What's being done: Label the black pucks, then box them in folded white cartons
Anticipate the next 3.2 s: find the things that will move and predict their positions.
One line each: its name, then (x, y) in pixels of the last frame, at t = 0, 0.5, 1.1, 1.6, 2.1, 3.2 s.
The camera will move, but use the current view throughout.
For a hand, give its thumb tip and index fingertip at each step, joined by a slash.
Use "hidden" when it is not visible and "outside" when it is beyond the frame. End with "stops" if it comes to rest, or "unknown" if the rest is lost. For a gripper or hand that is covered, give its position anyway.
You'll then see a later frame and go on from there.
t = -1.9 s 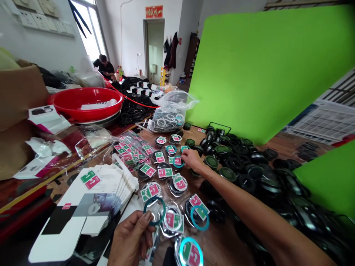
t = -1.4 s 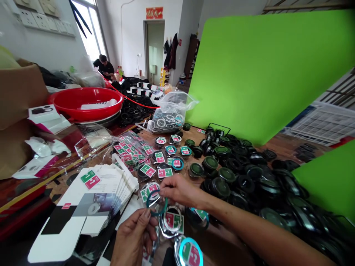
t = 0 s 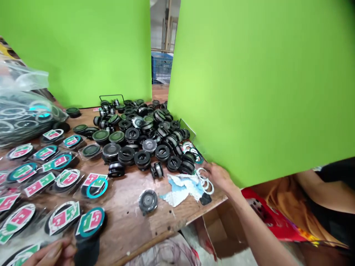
bunch of teal rings: hidden hidden (200, 177) (186, 189) outside hidden
white ring: (204, 180) (202, 177) (201, 174) (196, 174) (93, 255) (54, 181)
right hand: (204, 172)/(205, 171) (207, 182)/(200, 171) (210, 180)/(205, 175) (188, 186)/(187, 198) outside (38, 178)/(36, 177)

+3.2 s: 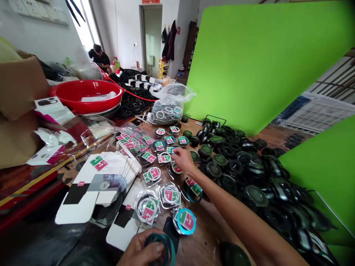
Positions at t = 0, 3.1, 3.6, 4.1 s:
green and pink label packet: hidden hidden (124, 136) (139, 132)
right hand: (172, 158)/(171, 156) (132, 144)/(131, 145) (126, 147)/(126, 149) (144, 123)/(141, 126)

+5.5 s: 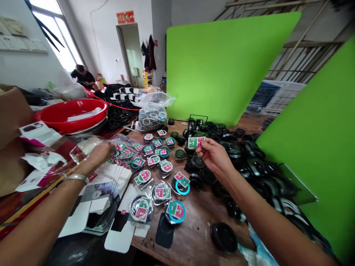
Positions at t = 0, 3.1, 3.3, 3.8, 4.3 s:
green and pink label packet: (196, 142) outside outside hidden hidden
left hand: (119, 147)/(113, 152) outside outside outside unknown
right hand: (198, 140)/(201, 142) outside outside outside/(346, 265) outside/(254, 255)

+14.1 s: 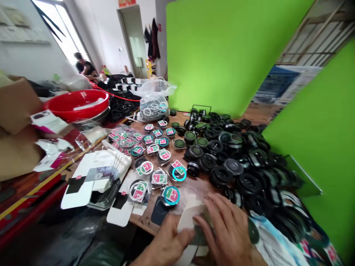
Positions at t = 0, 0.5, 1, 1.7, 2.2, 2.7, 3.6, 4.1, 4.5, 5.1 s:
white and black printed carton: (191, 225) (206, 246) outside outside outside outside outside outside (122, 247) (125, 253)
labelled black puck with teal ring: (171, 196) (171, 196) (171, 196) (171, 196) (171, 196) (171, 196) (171, 196) (171, 196) (171, 196) (182, 207)

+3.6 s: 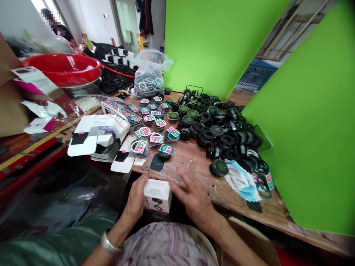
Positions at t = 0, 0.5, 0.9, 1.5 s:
white and black printed carton: (157, 197) (151, 189) (130, 177) (133, 180)
labelled black puck with teal ring: (166, 151) (166, 151) (166, 151) (176, 157)
left hand: (150, 177)/(156, 180) (147, 159)/(154, 162) (135, 184)/(114, 167) (134, 187)/(115, 170)
right hand: (178, 193)/(167, 187) (165, 187)/(163, 174) (149, 178)/(154, 158) (174, 160)/(174, 151)

